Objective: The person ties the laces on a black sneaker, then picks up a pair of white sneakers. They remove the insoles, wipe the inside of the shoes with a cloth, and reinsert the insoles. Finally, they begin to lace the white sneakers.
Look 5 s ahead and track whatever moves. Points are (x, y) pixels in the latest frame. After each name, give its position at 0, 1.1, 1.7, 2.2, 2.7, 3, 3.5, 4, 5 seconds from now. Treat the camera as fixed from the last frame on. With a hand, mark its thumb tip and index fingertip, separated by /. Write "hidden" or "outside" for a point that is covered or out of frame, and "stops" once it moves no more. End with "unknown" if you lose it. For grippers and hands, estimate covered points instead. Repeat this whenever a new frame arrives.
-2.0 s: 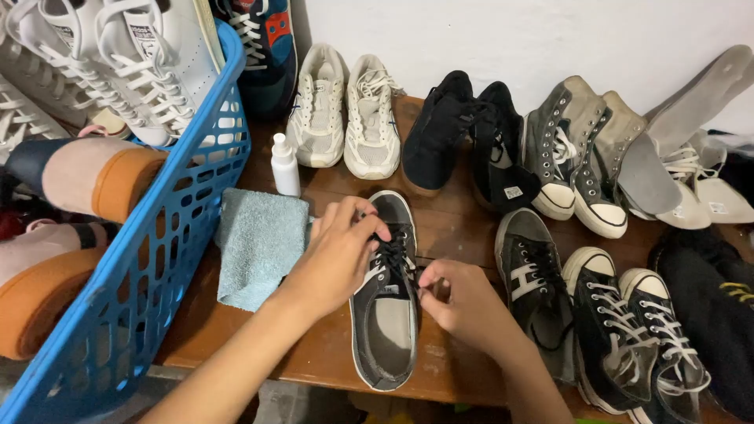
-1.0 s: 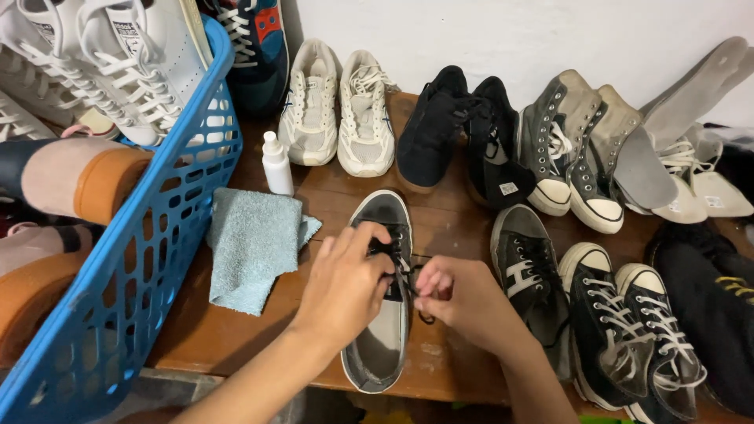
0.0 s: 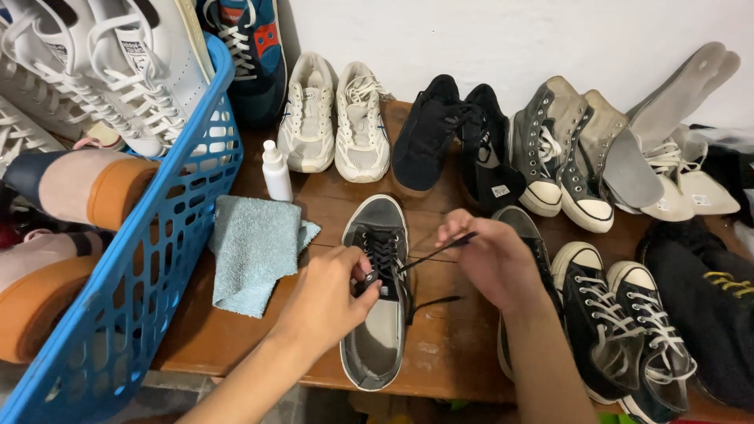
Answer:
left hand: (377, 287)/(363, 277) (401, 257)/(401, 272) (404, 259)/(403, 273) (405, 263)/(406, 275) (404, 266)/(402, 273) (404, 266)/(401, 274) (385, 271)/(375, 240) (354, 282)/(361, 274) (353, 280)/(363, 272)
right hand: (473, 220)/(470, 243) (404, 279)/(396, 264) (408, 264)/(407, 251) (434, 233)/(439, 236) (508, 203)/(518, 211) (540, 204)/(545, 208) (526, 197)/(539, 200) (384, 260)/(379, 266) (372, 279)/(374, 294)

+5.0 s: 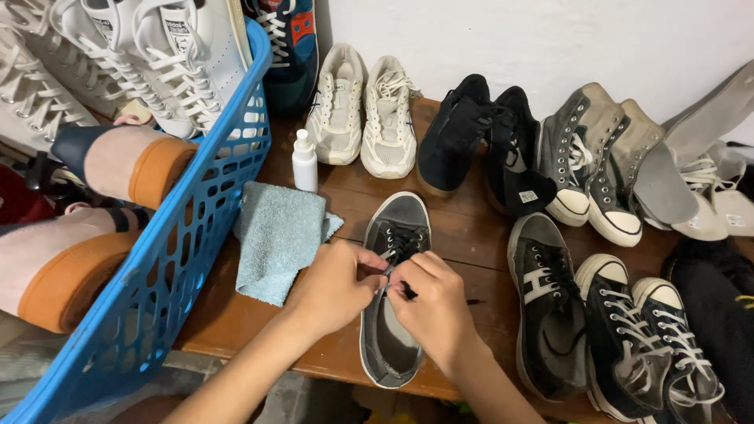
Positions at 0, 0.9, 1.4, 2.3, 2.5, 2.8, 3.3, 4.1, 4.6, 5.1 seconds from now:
left hand: (380, 277)/(390, 270) (360, 285)/(356, 281) (347, 310)/(345, 313) (383, 276)/(389, 271) (380, 280)/(386, 273) (376, 276)/(383, 272) (391, 291)/(393, 277) (402, 284)/(403, 272) (395, 265)/(400, 271) (408, 286)/(404, 268)
right hand: (399, 278)/(402, 293) (409, 275)/(407, 278) (407, 281)/(411, 268) (429, 273)/(419, 266) (421, 275)/(415, 270) (420, 280)/(423, 279) (404, 283)/(404, 273) (432, 273)/(418, 266) (423, 271)/(421, 270) (427, 266)/(419, 266)

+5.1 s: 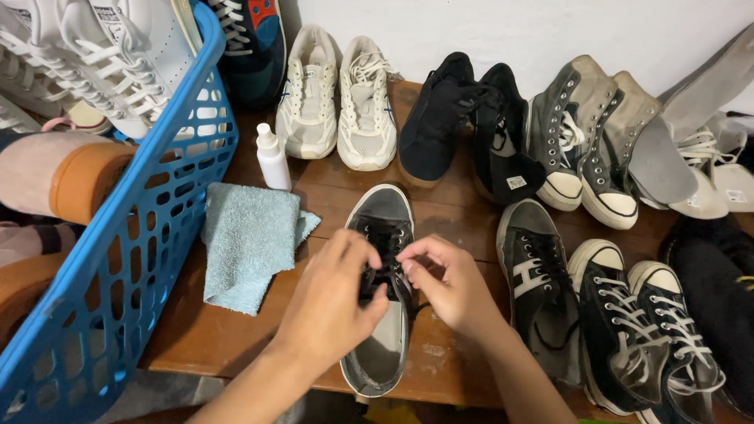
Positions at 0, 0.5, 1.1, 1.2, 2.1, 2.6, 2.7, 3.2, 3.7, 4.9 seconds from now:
left hand: (385, 287)/(381, 269) (363, 277)/(363, 274) (350, 277)/(351, 284) (349, 277)/(349, 285) (363, 282)/(364, 281) (347, 292)/(349, 286) (348, 286)/(353, 278) (346, 292)/(356, 282) (358, 299)/(357, 267) (368, 296)/(392, 307)
right hand: (406, 264)/(398, 265) (393, 276)/(386, 274) (413, 261)/(405, 255) (410, 266)/(401, 262) (385, 276)/(395, 287) (382, 302)/(402, 280) (401, 291)/(401, 291) (436, 291)/(430, 297) (410, 298)/(422, 299) (375, 321)/(378, 291)

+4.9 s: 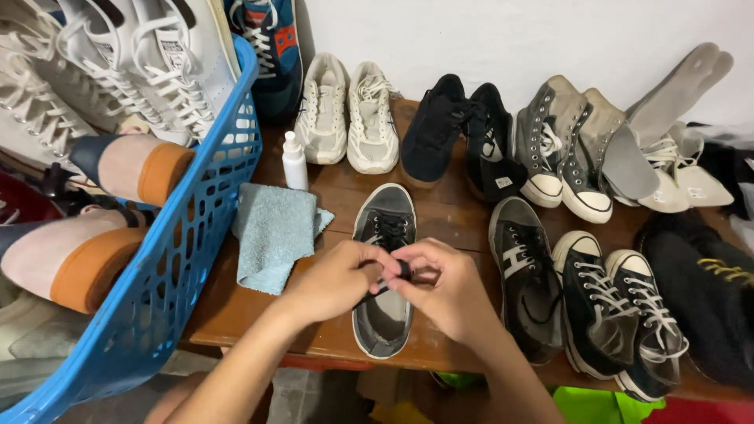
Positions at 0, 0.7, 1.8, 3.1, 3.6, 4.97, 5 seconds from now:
black sneaker with white H logo: (383, 271) (384, 270) (384, 269) (394, 210) (389, 210) stops
black sneaker with white H logo: (525, 278) (525, 278) (464, 279) (472, 221) stops
left hand: (381, 266)/(401, 278) (362, 266)/(375, 264) (393, 293)/(346, 253) (357, 158)/(379, 171) (355, 159)/(381, 173) (348, 154)/(374, 172) (347, 154)/(374, 172)
right hand: (387, 286)/(389, 262) (393, 307)/(362, 293) (493, 288)/(502, 277) (530, 184)/(488, 213) (534, 192)/(499, 208) (541, 199)/(505, 194) (541, 197)/(504, 192)

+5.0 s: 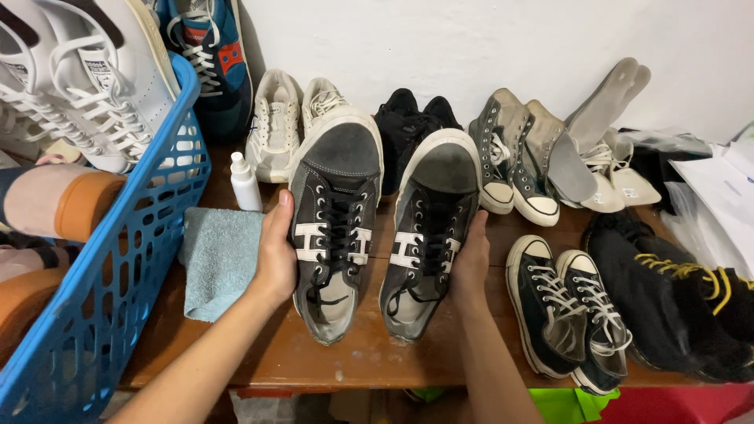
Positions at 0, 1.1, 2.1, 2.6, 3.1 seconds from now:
black sneaker with white H logo: (335, 225) (330, 228) (338, 232) (344, 289) (340, 296)
black sneaker with white H logo: (429, 233) (422, 234) (410, 237) (405, 286) (402, 295)
left hand: (290, 176)/(321, 191) (283, 180)/(321, 186) (335, 206)/(330, 197) (321, 244)/(307, 251) (314, 261)/(306, 257)
right hand: (487, 208)/(456, 203) (475, 201)/(437, 216) (415, 219)/(422, 222) (429, 241)/(420, 250) (425, 258)/(434, 252)

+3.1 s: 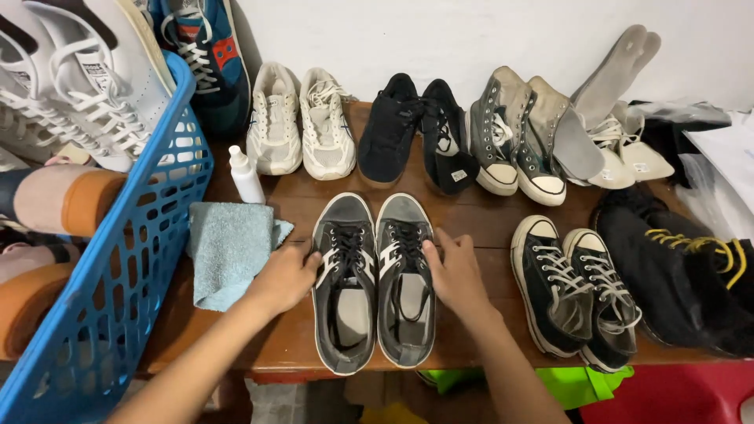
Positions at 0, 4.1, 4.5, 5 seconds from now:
black sneaker with white H logo: (344, 283) (426, 286) stops
black sneaker with white H logo: (405, 280) (485, 277) stops
pair of white sneakers with grey insoles: (617, 135) (642, 44) (393, 150) (274, 280)
left hand: (316, 249)/(310, 246) (346, 245)/(344, 196) (268, 159)/(247, 117) (288, 221)/(285, 183)
right hand: (426, 242)/(435, 236) (650, 45)/(668, 29) (447, 167)/(423, 154) (341, 264)/(352, 274)

